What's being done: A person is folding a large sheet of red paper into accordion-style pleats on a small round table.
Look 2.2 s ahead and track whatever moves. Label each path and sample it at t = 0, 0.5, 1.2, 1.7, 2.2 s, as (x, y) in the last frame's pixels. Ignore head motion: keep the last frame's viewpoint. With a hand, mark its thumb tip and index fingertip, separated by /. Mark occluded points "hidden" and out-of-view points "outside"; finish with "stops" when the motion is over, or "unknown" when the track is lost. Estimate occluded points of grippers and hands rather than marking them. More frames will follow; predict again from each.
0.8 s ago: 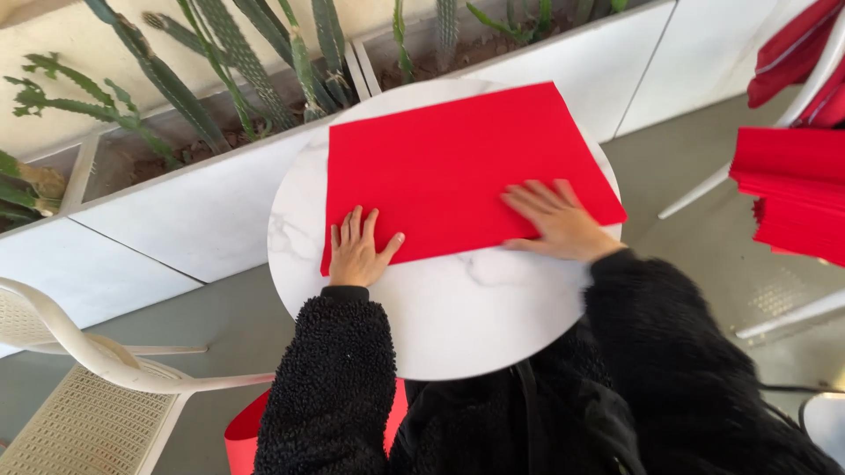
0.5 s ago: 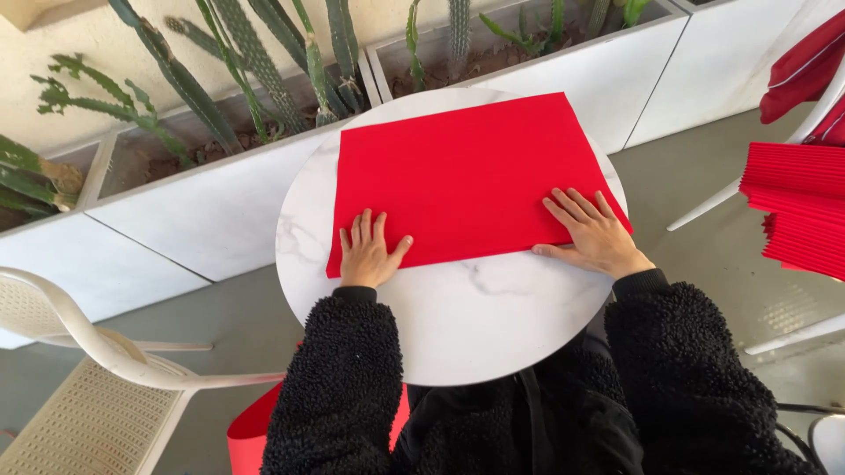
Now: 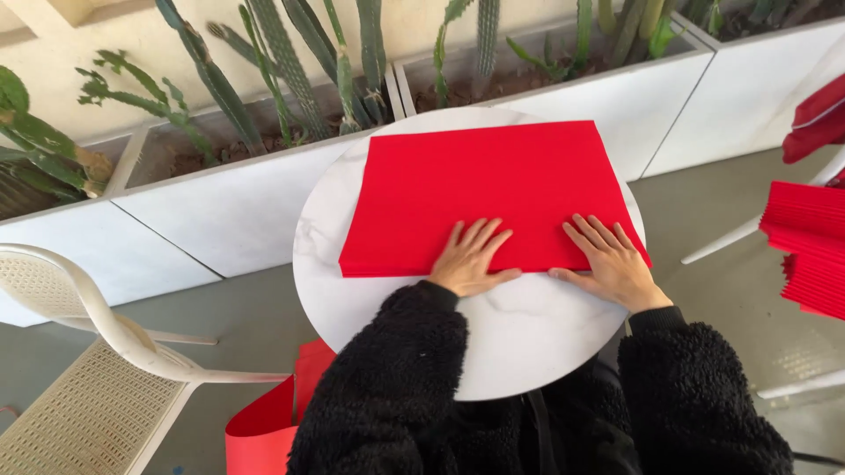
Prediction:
left hand: (515, 266)/(506, 228) (478, 252)/(465, 220) (462, 214)/(454, 190) (517, 233)/(511, 206) (464, 226)/(466, 207)
right hand: (552, 271)/(565, 223) (513, 262)/(516, 229) (500, 273)/(503, 232) (478, 282)/(484, 244) (509, 278)/(510, 227)

